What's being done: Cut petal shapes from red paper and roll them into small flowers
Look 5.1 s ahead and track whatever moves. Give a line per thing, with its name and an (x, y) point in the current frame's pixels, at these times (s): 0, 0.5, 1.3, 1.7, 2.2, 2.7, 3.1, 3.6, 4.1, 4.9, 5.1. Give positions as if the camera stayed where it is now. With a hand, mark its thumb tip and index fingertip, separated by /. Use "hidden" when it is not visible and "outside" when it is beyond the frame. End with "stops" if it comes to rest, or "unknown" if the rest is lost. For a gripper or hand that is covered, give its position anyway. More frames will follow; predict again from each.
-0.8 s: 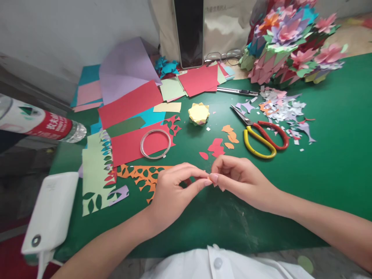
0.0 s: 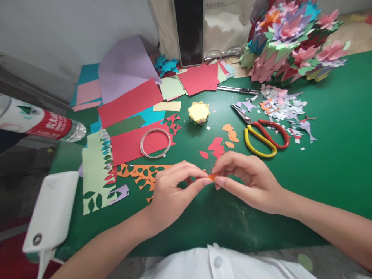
small orange paper flower: (210, 177) (208, 177) (204, 173) (204, 174) (203, 174) (206, 179) (206, 179) (207, 178) (208, 175) (204, 169) (202, 165)
orange paper petal: (213, 177) (212, 177) (214, 165) (213, 164) (213, 165) (211, 186) (212, 188) (213, 188) (219, 187) (218, 182) (216, 175)
left hand: (208, 179)/(208, 183) (208, 179)/(209, 183) (200, 172)/(202, 173) (198, 171)/(201, 173) (198, 171)/(201, 176) (206, 175)/(204, 177) (206, 181)/(211, 176) (211, 181)/(211, 179) (210, 180)/(203, 179) (207, 169)/(203, 173) (204, 167)/(202, 172)
right hand: (217, 181)/(214, 181) (217, 179)/(213, 185) (224, 165)/(218, 173) (223, 166)/(218, 172) (222, 167)/(218, 172) (220, 187)/(215, 195) (221, 189)/(217, 198) (222, 188)/(217, 197) (227, 186)/(224, 195) (224, 182)/(223, 187) (224, 176)/(220, 182)

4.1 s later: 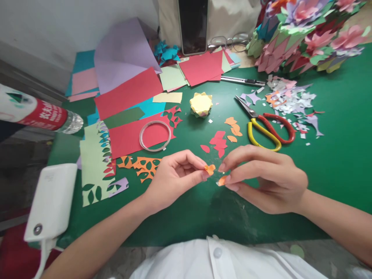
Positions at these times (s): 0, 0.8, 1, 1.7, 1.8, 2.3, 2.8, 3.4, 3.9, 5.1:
small orange paper flower: (210, 169) (205, 162) (204, 159) (208, 160) (208, 161) (211, 163) (212, 163) (213, 166) (209, 164) (208, 159)
orange paper petal: (221, 181) (220, 176) (218, 169) (216, 167) (216, 167) (218, 167) (219, 167) (219, 165) (218, 164) (213, 166)
left hand: (212, 174)/(204, 173) (209, 163)/(204, 166) (206, 160)/(203, 166) (210, 165)/(206, 164) (210, 165)/(207, 164) (212, 169)/(211, 167) (212, 173)/(213, 168) (208, 171)/(213, 175) (212, 172)/(209, 172) (211, 163)/(206, 168)
right hand: (229, 180)/(227, 189) (226, 176)/(226, 181) (226, 170)/(223, 176) (224, 169)/(219, 177) (224, 169)/(219, 176) (222, 170)/(219, 176) (223, 169)/(221, 175) (219, 173)/(223, 179) (221, 170)/(221, 168) (220, 168)/(216, 182)

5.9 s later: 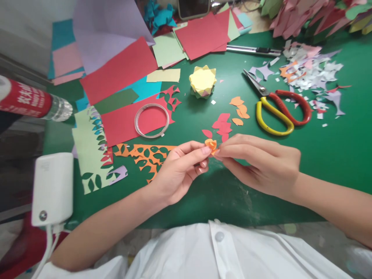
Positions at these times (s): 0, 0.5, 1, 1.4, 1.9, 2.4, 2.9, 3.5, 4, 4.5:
small orange paper flower: (210, 144) (213, 145) (218, 144) (217, 147) (214, 146) stops
left hand: (213, 148)/(209, 153) (215, 149)/(212, 156) (216, 153)/(220, 152) (217, 153)/(219, 153) (217, 152)/(215, 155) (214, 151)/(214, 156) (216, 155)/(218, 154) (214, 155)/(214, 155) (216, 153)/(214, 155) (218, 157)/(218, 153)
right hand: (222, 154)/(217, 166) (221, 154)/(217, 163) (222, 150)/(220, 159) (222, 152)/(224, 160) (221, 156)/(222, 167) (218, 159)/(222, 169) (222, 156)/(221, 167) (223, 162)/(220, 172) (227, 156)/(227, 165) (222, 154)/(223, 161)

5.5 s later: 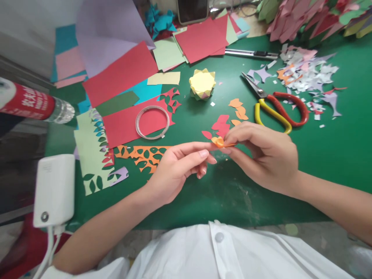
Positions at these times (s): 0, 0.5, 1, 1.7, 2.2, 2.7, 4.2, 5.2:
small orange paper flower: (218, 142) (215, 148) (211, 154) (212, 157) (213, 157) (209, 154) (215, 161) (214, 159)
orange paper petal: (228, 145) (225, 146) (223, 153) (219, 162) (221, 168) hidden (222, 164) (225, 168)
left hand: (212, 151)/(218, 149) (213, 158)/(215, 141) (214, 161)/(210, 161) (215, 157)/(213, 163) (216, 159)/(214, 164) (212, 156)/(209, 160) (218, 165)/(217, 168) (216, 162)/(214, 165)
right hand: (223, 146)/(226, 152) (217, 158)/(224, 157) (219, 161)/(219, 163) (223, 160)/(220, 172) (225, 166)/(224, 179) unknown

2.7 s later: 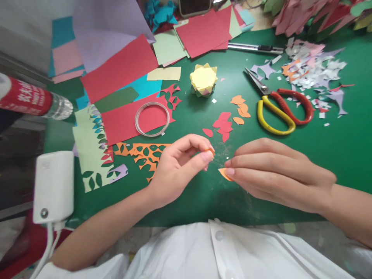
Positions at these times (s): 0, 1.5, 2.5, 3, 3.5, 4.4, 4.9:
small orange paper flower: (210, 152) (216, 160) (215, 157) (216, 160) (217, 165) (221, 157) (220, 159)
left hand: (213, 154)/(211, 158) (219, 164)/(219, 166) (217, 160)/(215, 163) (220, 165)/(218, 166) (221, 169)/(220, 172) (214, 163)/(219, 166) (212, 162)/(217, 166)

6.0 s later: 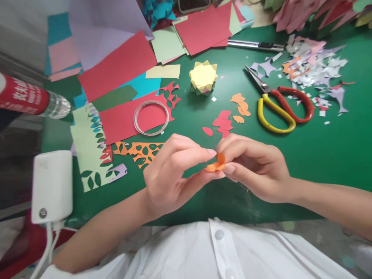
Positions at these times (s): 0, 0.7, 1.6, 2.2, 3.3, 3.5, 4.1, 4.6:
small orange paper flower: (220, 161) (224, 178) (223, 171) (222, 165) (213, 156) (213, 155) (211, 150) (212, 151)
left hand: (225, 171)/(223, 166) (227, 174)/(225, 176) (227, 172)/(227, 174) (226, 170)/(229, 164) (226, 174)/(218, 164) (225, 167)/(218, 163) (223, 158)/(219, 160) (222, 159)/(220, 161)
right hand: (222, 170)/(223, 174) (237, 174)/(229, 185) (220, 165)/(227, 172) (225, 159)/(226, 164) (224, 158)/(221, 166) (229, 156)/(223, 163) (225, 148)/(228, 155) (224, 152)/(225, 156)

